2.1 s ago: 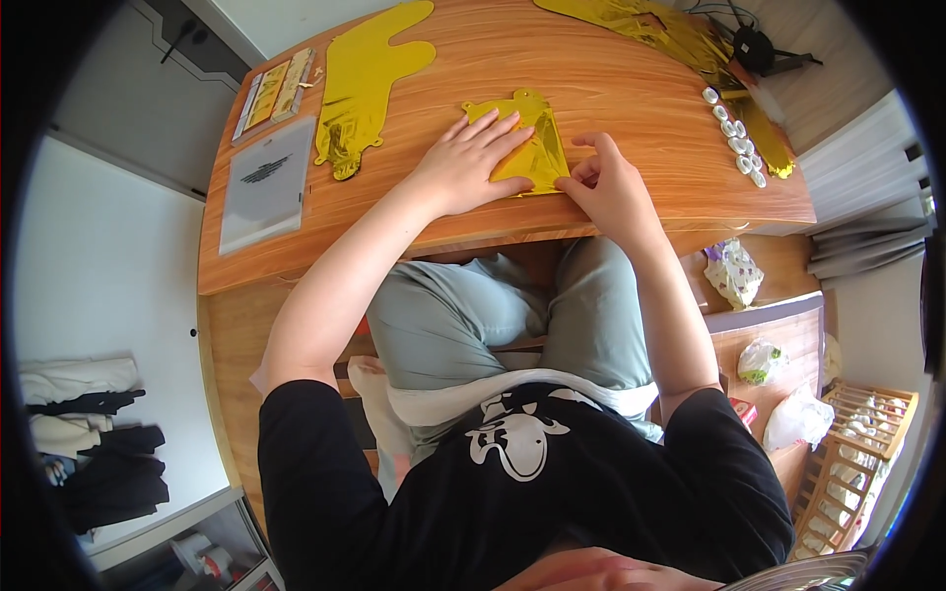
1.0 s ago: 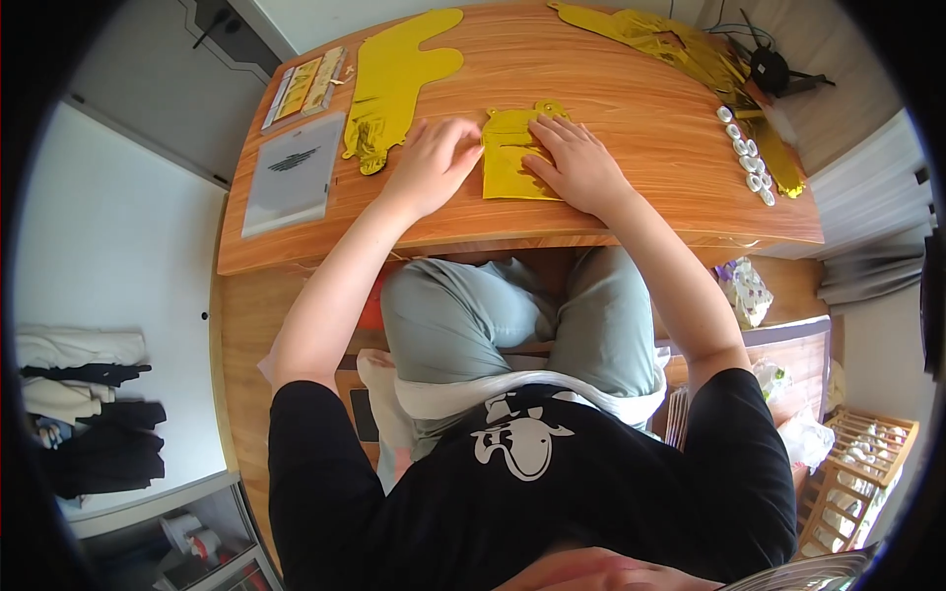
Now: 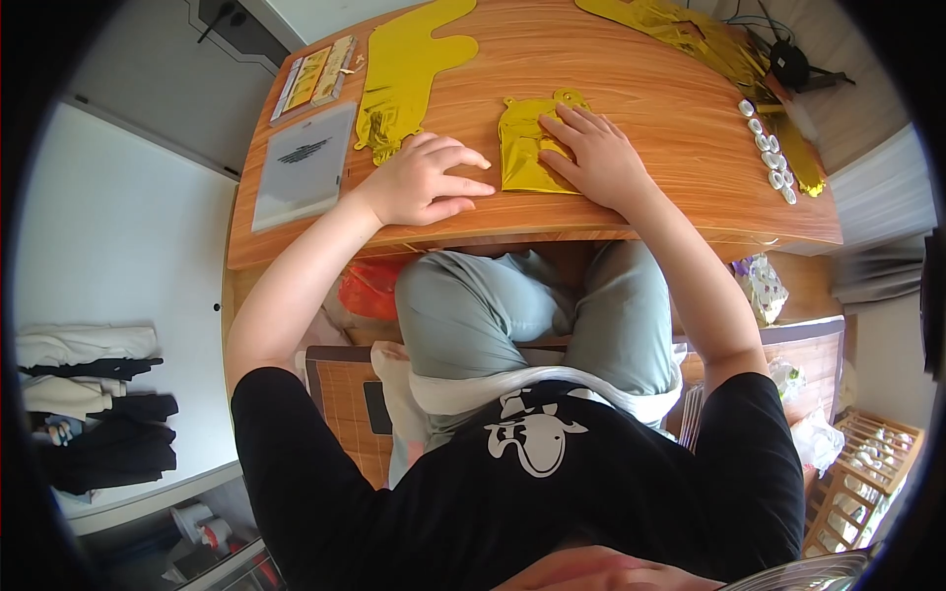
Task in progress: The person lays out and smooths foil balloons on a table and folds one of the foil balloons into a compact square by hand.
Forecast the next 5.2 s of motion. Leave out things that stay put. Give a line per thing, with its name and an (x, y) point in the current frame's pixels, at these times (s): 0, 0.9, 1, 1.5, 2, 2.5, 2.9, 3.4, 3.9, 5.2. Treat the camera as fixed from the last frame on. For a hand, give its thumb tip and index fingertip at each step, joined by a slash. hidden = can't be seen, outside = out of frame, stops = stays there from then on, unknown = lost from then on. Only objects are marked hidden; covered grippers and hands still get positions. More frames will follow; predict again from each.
left hand: (465, 207)/(495, 191) (592, 173)/(576, 103) (591, 175)/(571, 102) (587, 172)/(568, 117) unknown
right hand: (546, 154)/(548, 115) (548, 150)/(550, 119) (552, 146)/(554, 116) (632, 199)/(616, 178) (635, 221)/(613, 185) (632, 221)/(611, 190) (629, 204)/(611, 177) (602, 157)/(593, 119) (604, 192)/(596, 117) (602, 196)/(594, 114)

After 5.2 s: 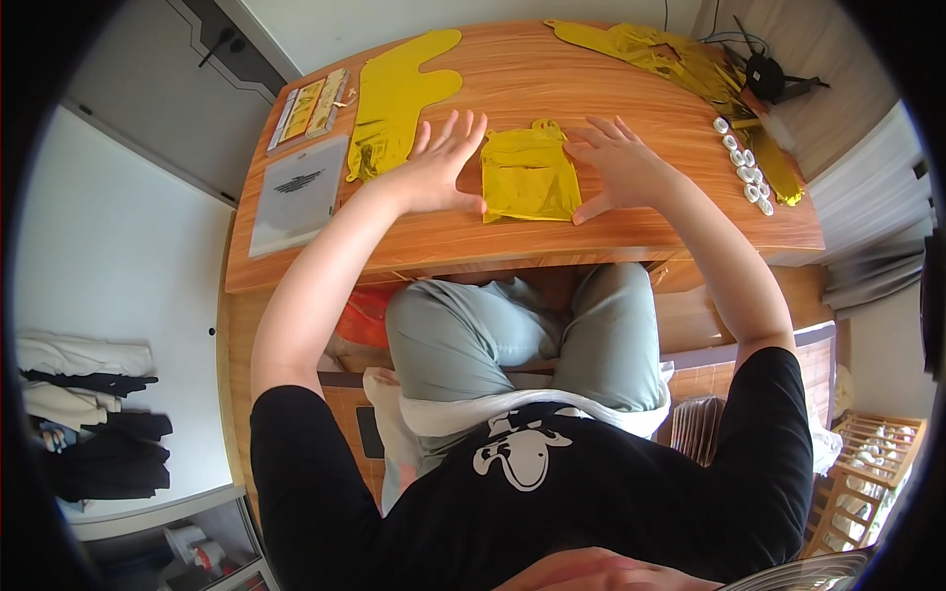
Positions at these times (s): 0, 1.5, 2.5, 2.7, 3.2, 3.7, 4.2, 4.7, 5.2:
gold foil balloon: (529, 174) (536, 212) (544, 215) (543, 214) (544, 217) (543, 218) (545, 218) (545, 219) (556, 225)
left hand: (481, 228)/(493, 129) (502, 166)/(501, 140) (554, 199)/(570, 160) (555, 200)/(569, 160) (559, 201)/(569, 159) (558, 201)/(568, 157) (558, 201)/(569, 160) (555, 203)/(570, 160) (556, 199)/(561, 155)
right hand: (582, 222)/(574, 143) (580, 184)/(581, 139) (587, 184)/(579, 173) (582, 185)/(578, 175) (585, 187)/(577, 178) (587, 183)/(577, 178) (591, 195)/(577, 183) (594, 199)/(579, 185) (596, 209)/(580, 188)

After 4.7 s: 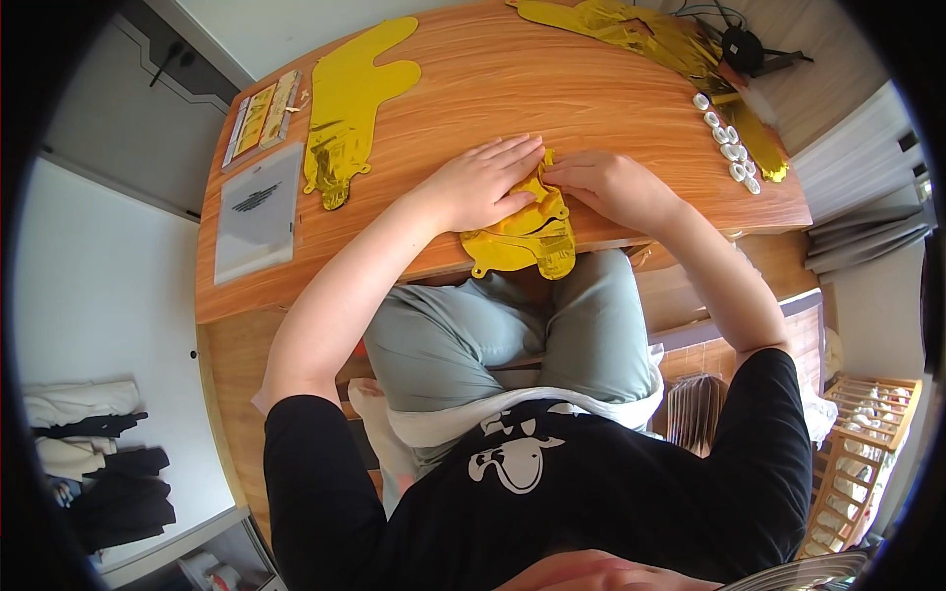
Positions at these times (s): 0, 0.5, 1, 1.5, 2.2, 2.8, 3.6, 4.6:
left hand: (527, 196)/(540, 148) (528, 192)/(529, 143) (530, 189)/(548, 152) (537, 205)/(548, 155) (536, 240)/(549, 153) (525, 175)/(538, 129) (529, 205)/(512, 162) (526, 189)/(487, 149)
right hand: (569, 189)/(552, 175) (572, 200)/(553, 179) (575, 206)/(552, 183) (580, 212)/(563, 195) (576, 208)/(564, 199) (544, 194)/(536, 178) (547, 200)/(544, 180) (566, 227)/(529, 155)

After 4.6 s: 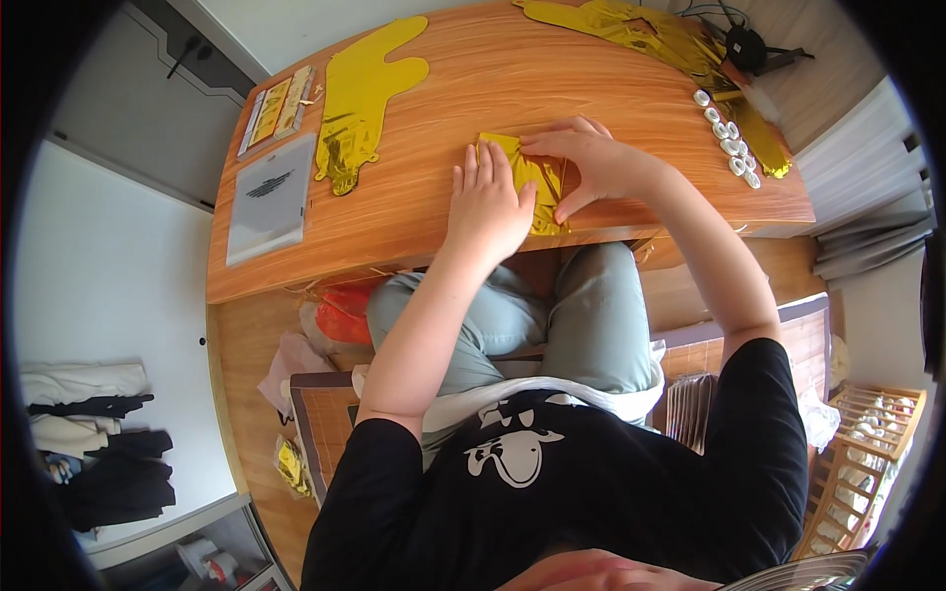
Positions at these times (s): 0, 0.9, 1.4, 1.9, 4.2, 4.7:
left hand: (525, 179)/(489, 142) (519, 192)/(541, 156) (520, 193)/(540, 155) (526, 207)/(539, 156) (534, 260)/(531, 197) (490, 249)/(517, 208)
right hand: (564, 217)/(528, 147) (593, 227)/(566, 173) (581, 209)/(567, 195) (576, 208)/(559, 199) (535, 164)/(539, 157) (555, 234)/(538, 213)

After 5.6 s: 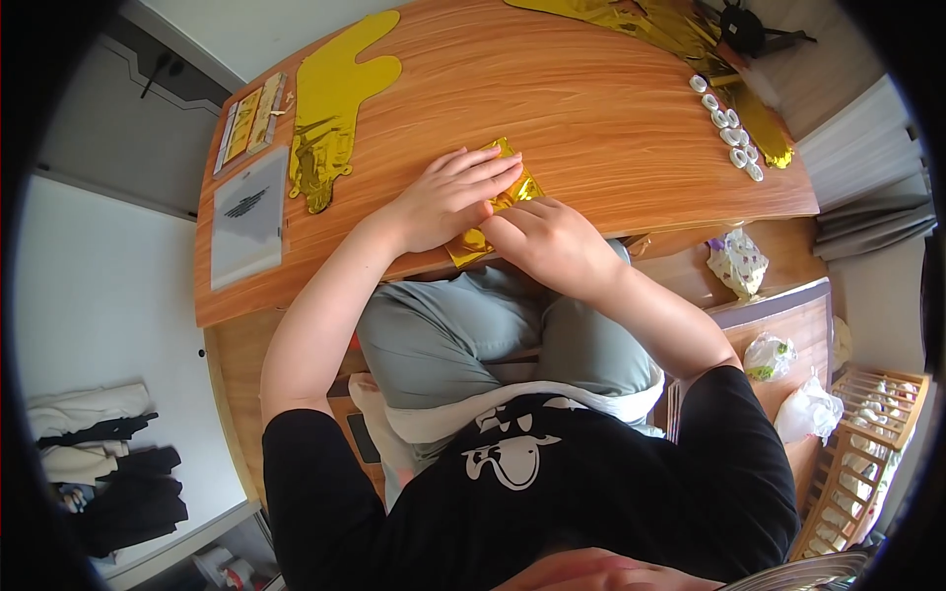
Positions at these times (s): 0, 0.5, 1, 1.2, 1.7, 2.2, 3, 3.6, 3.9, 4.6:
gold foil balloon: (491, 201) (487, 202) (486, 203) (482, 203) (474, 218) (468, 215) (473, 202) (472, 201) (468, 196) (467, 189)
left hand: (495, 207)/(519, 168) (491, 229)/(520, 167) (487, 216)/(524, 164) (487, 210)/(521, 156) (417, 179)/(411, 148) (443, 209)/(409, 174) (453, 196)/(440, 160) (428, 222)/(411, 205) (429, 221)/(413, 196) (434, 206)/(422, 195)
right hand: (501, 242)/(507, 232) (502, 237)/(506, 227) (508, 217)/(513, 207) (506, 213)/(508, 195) (498, 202)/(494, 180) (479, 196)/(498, 194) (483, 170)/(507, 184) (481, 217)/(471, 189) (479, 208)/(468, 179) (473, 193)/(467, 165)

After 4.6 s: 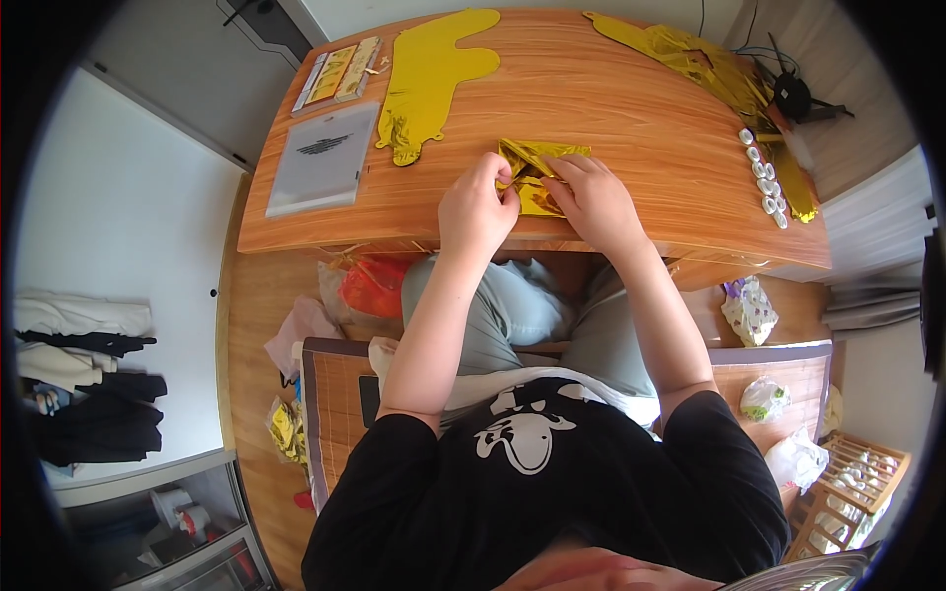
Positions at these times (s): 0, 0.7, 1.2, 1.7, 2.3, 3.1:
left hand: (510, 187)/(503, 174) (503, 219)/(497, 203) (497, 236)/(499, 209) (491, 220)/(506, 198) (497, 190)/(491, 178) (519, 187)/(527, 138)
right hand: (550, 183)/(548, 158) (527, 185)/(541, 179) (524, 183)/(526, 147) (529, 181)/(528, 154) stops

